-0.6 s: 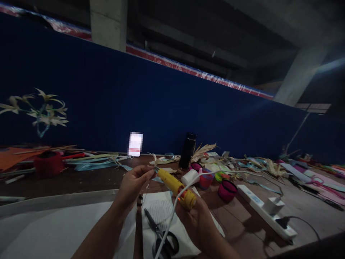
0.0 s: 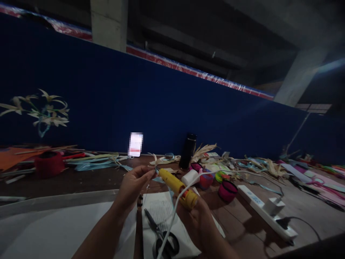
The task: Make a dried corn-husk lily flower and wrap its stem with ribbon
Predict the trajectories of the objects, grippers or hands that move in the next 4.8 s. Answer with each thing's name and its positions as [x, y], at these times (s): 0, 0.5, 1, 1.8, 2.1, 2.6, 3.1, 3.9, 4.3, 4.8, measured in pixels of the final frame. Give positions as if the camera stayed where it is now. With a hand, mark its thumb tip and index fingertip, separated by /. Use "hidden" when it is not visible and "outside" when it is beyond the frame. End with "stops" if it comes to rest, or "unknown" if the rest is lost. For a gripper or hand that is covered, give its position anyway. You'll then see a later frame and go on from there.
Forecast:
yellow hot glue gun: [180, 189] [179, 189] [180, 190] [193, 199] [193, 199] [190, 211] [186, 219] stops
right hand: [176, 200]/[175, 195] [176, 199]/[175, 196] [177, 203]/[176, 194] [198, 211]/[193, 192] [207, 210]/[195, 194] [200, 214]/[193, 197] [162, 167]/[162, 171] [158, 169]/[156, 167] [158, 169]/[157, 167] [154, 168]/[155, 167]

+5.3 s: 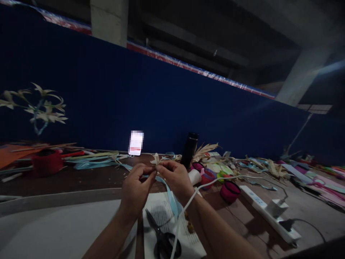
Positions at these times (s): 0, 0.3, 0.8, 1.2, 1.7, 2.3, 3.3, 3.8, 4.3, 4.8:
corn-husk lily flower: [157, 162] [158, 160] [159, 161] [159, 161] [159, 161] [159, 163] [167, 165] [177, 166] [176, 164] [180, 166]
light blue ribbon: [171, 196] [171, 196] [171, 196] [171, 196] [171, 197] [168, 197] [176, 200] [180, 203] [182, 203] [184, 203]
left hand: [157, 171]/[156, 170] [157, 168]/[159, 168] [159, 170]/[159, 170] [160, 171]/[157, 173] [160, 171]/[156, 173] [156, 173]/[154, 172] [162, 177]/[162, 175] [170, 175]/[172, 171] [169, 174]/[171, 172] [174, 175]/[176, 174]
right hand: [157, 166]/[158, 167] [160, 165]/[159, 165] [161, 166]/[161, 166] [161, 167]/[160, 168] [163, 167]/[158, 168] [159, 169]/[158, 169] [163, 171]/[163, 173] [175, 171]/[174, 173] [175, 174]/[176, 170] [182, 175]/[180, 173]

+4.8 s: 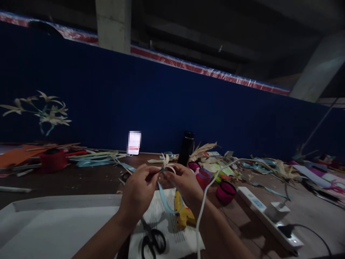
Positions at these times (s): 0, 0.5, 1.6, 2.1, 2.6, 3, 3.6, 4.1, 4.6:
corn-husk lily flower: [165, 164] [168, 166] [166, 172] [165, 174] [164, 173] [163, 172] [162, 172] [160, 173] [158, 172]
light blue ribbon: [164, 200] [168, 208] [168, 212] [167, 212] [167, 211] [165, 211] [163, 210] [162, 209] [158, 215]
left hand: [158, 173]/[160, 171] [160, 176]/[161, 178] [164, 181]/[163, 178] [161, 181]/[162, 181] [160, 180]/[159, 180] [157, 180]/[157, 180] [156, 182]/[156, 181] stops
right hand: [164, 172]/[165, 171] [165, 171]/[167, 174] [164, 177]/[162, 176] [163, 179]/[161, 177] [162, 181]/[159, 176] [161, 183]/[162, 175] [163, 182]/[163, 179] [163, 184]/[163, 176] [160, 182]/[163, 184]

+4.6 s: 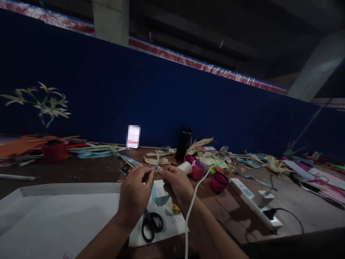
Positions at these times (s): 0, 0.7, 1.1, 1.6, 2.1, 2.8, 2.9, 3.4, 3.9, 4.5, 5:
light blue ribbon: [157, 197] [160, 200] [159, 200] [161, 205] [161, 205] [158, 205] [158, 205] [157, 207] [156, 205] [159, 205] [157, 208]
left hand: [153, 171]/[154, 171] [157, 176]/[156, 173] [155, 175]/[156, 168] [157, 176]/[158, 178] [156, 175]/[156, 175] [152, 179]/[152, 177] [152, 179]/[151, 178] [150, 179]/[151, 181] [150, 179]/[152, 179] [155, 181]/[158, 173] [153, 182]/[153, 177]
right hand: [159, 169]/[162, 172] [159, 166]/[161, 173] [162, 165]/[163, 169] [159, 170]/[159, 171] [159, 173]/[156, 170] [156, 173]/[154, 170] [156, 173]/[154, 170] [155, 173]/[154, 172] [153, 170]/[153, 172] [159, 170]/[157, 172] [157, 172]/[154, 174]

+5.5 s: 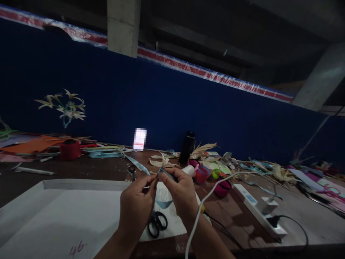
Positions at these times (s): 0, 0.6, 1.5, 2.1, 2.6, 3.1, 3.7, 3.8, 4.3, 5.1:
light blue ribbon: [164, 204] [162, 205] [169, 204] [173, 205] [170, 204] [168, 204] [171, 192] [171, 193] [170, 190] [169, 187]
left hand: [157, 180]/[158, 177] [156, 181]/[157, 178] [161, 181]/[166, 185] [165, 182]/[166, 189] [162, 184]/[163, 182] [159, 186]/[162, 184] [158, 189]/[159, 183] [158, 191]/[159, 186] [159, 192]/[158, 188] [159, 192]/[159, 181]
right hand: [161, 172]/[160, 172] [161, 175]/[162, 176] [164, 176]/[163, 178] [166, 180]/[164, 182] [166, 177]/[162, 178] [163, 181]/[162, 181] [165, 189]/[160, 186] [164, 188]/[160, 186] [163, 180]/[160, 181] [163, 178]/[160, 179]

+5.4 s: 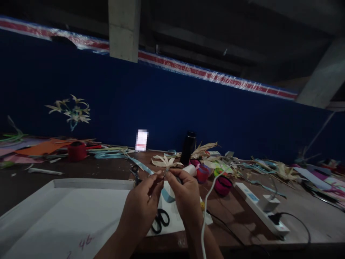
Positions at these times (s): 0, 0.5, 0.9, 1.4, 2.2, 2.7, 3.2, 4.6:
corn-husk lily flower: [167, 163] [162, 154] [159, 151] [155, 151] [161, 146] [162, 147] [160, 148] [158, 148]
light blue ribbon: [168, 196] [157, 192] [149, 178] [152, 179] [149, 182] [147, 178] stops
left hand: [163, 183]/[164, 173] [161, 163]/[162, 168] [157, 159]/[156, 163] [153, 160]/[154, 159] [157, 154]/[159, 157] [157, 151]/[160, 152] [157, 151]/[158, 155] [157, 152]/[157, 154]
right hand: [168, 172]/[165, 172] [162, 161]/[161, 163] [159, 156]/[157, 160] [156, 161]/[154, 161] [160, 148]/[160, 151] [160, 149]/[159, 151] [160, 150]/[158, 151] [159, 152]/[159, 151]

